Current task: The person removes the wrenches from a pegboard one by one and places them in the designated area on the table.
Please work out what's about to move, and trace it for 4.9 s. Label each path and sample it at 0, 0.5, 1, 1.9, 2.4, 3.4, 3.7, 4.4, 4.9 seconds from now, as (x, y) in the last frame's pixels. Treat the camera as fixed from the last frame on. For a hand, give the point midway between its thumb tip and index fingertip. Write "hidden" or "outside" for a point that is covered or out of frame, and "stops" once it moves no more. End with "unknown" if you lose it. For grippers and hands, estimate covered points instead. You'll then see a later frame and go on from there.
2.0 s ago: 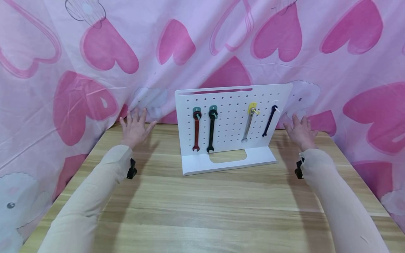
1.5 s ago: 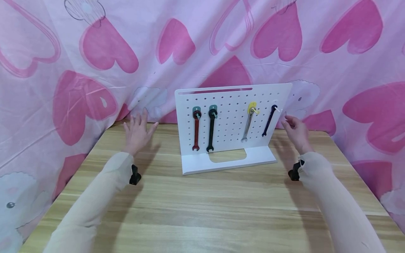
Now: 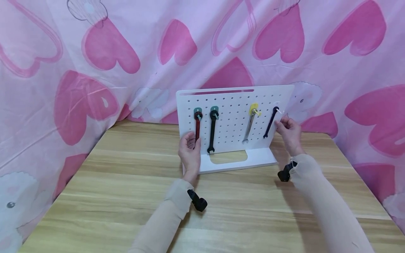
red wrench: (197, 131) (198, 132) (199, 132) (201, 133) (201, 136) (202, 141) (203, 143) (203, 146) (204, 147)
left hand: (197, 135) (198, 135) (199, 135) (202, 137) (202, 138) (203, 144) (203, 146) stops

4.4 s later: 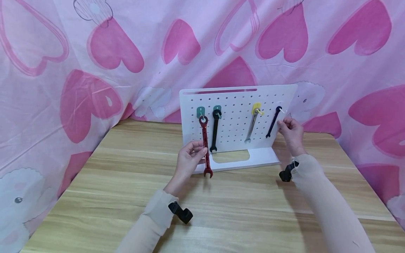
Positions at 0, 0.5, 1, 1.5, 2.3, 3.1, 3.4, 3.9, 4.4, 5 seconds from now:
red wrench: (206, 145) (206, 146) (203, 144) (186, 144) (161, 154) (157, 161) stops
left hand: (207, 148) (207, 146) (204, 145) (186, 147) (162, 155) (157, 161) (156, 162) (155, 163) (155, 164) (156, 156)

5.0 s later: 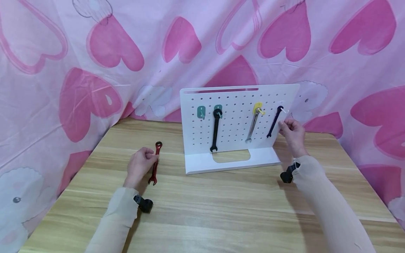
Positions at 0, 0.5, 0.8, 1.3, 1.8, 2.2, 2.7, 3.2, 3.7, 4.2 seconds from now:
left hand: (156, 156) (185, 147) (200, 142) (212, 138) (216, 137) (219, 137) stops

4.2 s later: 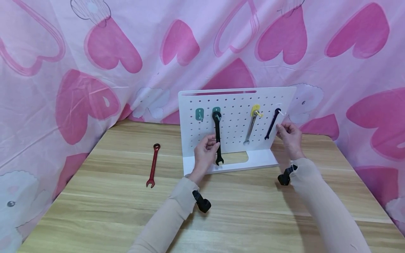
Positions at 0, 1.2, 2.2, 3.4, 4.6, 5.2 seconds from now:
large black wrench: (218, 138) (220, 143) (222, 148) (223, 149) (200, 158) (184, 159)
left hand: (219, 140) (221, 146) (223, 150) (223, 150) (200, 159) (184, 160)

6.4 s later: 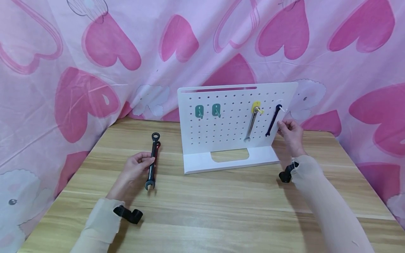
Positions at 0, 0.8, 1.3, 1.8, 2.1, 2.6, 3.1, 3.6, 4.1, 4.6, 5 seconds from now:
large black wrench: (153, 161) (143, 164) (141, 164) stops
left hand: (153, 159) (145, 161) (141, 162) (140, 163) (140, 163) (139, 164) (138, 165) (138, 166) (137, 164) (152, 150) (172, 150)

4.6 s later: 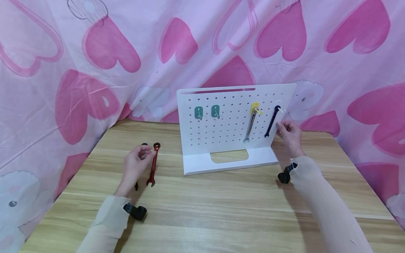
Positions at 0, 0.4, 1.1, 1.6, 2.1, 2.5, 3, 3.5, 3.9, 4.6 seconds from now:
left hand: (152, 152) (172, 151) (202, 149) (219, 144) (234, 141) (241, 138) (246, 134) (249, 132) (251, 132) (255, 132)

